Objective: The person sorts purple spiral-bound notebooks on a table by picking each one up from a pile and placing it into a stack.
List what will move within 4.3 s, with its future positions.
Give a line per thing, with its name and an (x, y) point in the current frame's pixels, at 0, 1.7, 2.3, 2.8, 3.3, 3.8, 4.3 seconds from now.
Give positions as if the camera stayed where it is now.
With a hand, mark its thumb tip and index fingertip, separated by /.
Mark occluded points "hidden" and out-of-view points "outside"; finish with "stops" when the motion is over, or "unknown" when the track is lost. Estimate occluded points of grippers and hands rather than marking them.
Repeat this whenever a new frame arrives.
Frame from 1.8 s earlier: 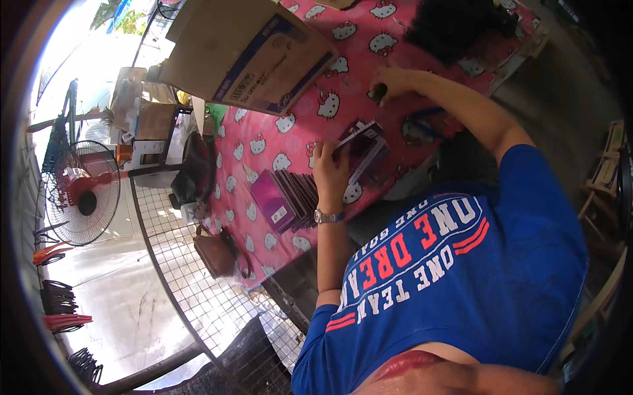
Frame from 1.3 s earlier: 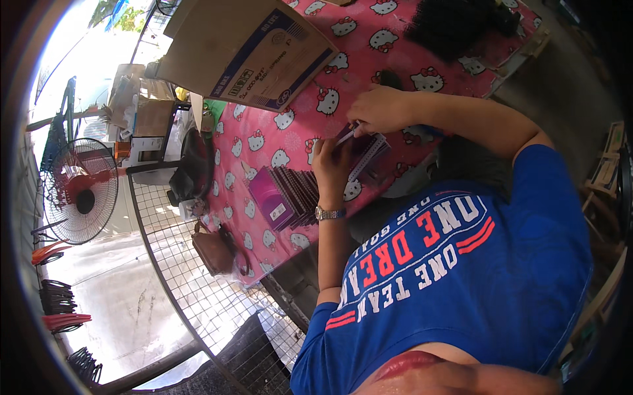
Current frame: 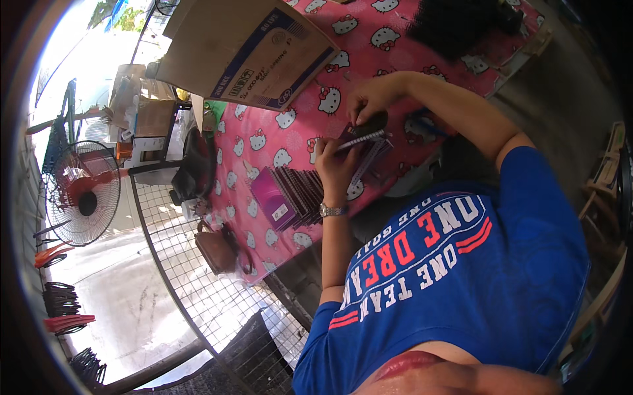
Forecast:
purple spiral notebook: (360, 141) (359, 141) (363, 140) (349, 129) (352, 127) (317, 135) (271, 197)
dark green pad: (371, 123) (361, 95) (351, 127) (391, 84) stops
blue-handled pliers: (425, 123) (425, 123) (425, 123) (425, 123) (361, 156) (367, 162) (427, 125)
left hand: (355, 147)/(342, 145) (353, 147)/(341, 143) (353, 144)/(341, 138) (332, 141)/(328, 138) (332, 145)/(326, 139) (307, 167)/(300, 163) (270, 217)/(258, 220)
right hand: (364, 127)/(351, 126) (366, 113)/(355, 98) (357, 131)/(349, 131) (413, 118)/(404, 87) (369, 166)/(351, 140) (373, 175)/(356, 152) (426, 52)/(428, 40)

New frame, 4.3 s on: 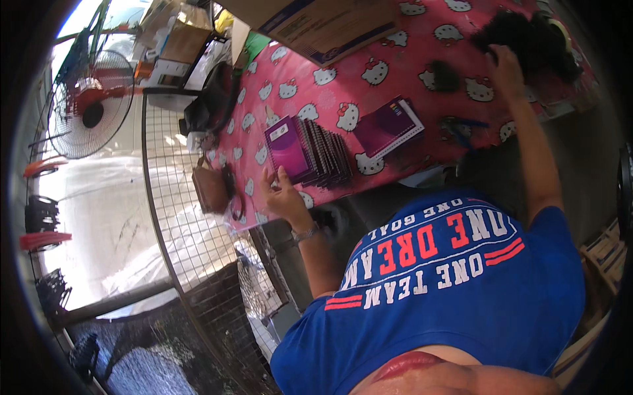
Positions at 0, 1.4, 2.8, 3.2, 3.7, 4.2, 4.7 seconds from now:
purple spiral notebook: (288, 148) (373, 100) (291, 155) stops
purple spiral notebook: (384, 128) (384, 128) (395, 124) (400, 122) (400, 127) stops
blue-handled pliers: (462, 129) (392, 142) (496, 127) stops
left hand: (280, 168)/(267, 168) (359, 132)/(331, 127) (384, 141)/(386, 128) (401, 119)/(381, 115) (397, 121)/(388, 121) (393, 133)/(388, 121) (385, 136)/(377, 125)
right hand: (485, 62)/(490, 52) (398, 161)/(385, 122) (483, 40)/(479, 31) (413, 113)/(403, 106) (412, 119)/(396, 115) (402, 127)/(395, 112) (441, 92)/(433, 78)

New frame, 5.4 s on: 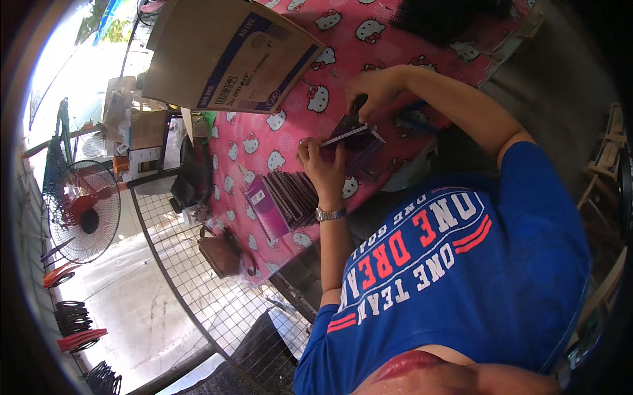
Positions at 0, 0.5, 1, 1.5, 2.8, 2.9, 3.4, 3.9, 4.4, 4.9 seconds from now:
purple spiral notebook: (346, 136) (345, 136) (347, 135) (339, 131) (296, 150) (263, 193) (266, 206) stops
purple spiral notebook: (365, 152) (365, 152) (365, 152) (365, 152) (365, 152) (365, 152) (365, 152) (356, 139) stops
dark green pad: (357, 106) (331, 113) (330, 131) (382, 73) stops
blue-handled pliers: (414, 118) (414, 118) (414, 118) (414, 118) (348, 160) (377, 129) (407, 115) stops
left hand: (338, 145)/(326, 141) (337, 142)/(324, 138) (340, 142)/(325, 136) (322, 143)/(317, 140) (283, 173)/(277, 167) (244, 200)/(235, 191) (338, 157)/(329, 145) (344, 153)/(342, 140) (343, 144)/(339, 134) (351, 144)/(343, 133)
right hand: (361, 115)/(342, 114) (346, 113)/(334, 119) (342, 123)/(334, 123) (398, 102)/(386, 75) (371, 154)/(355, 138) (397, 133)/(382, 110) (406, 36)/(405, 28) (391, 39)/(385, 31) (355, 132)/(342, 128) (356, 137)/(343, 124)

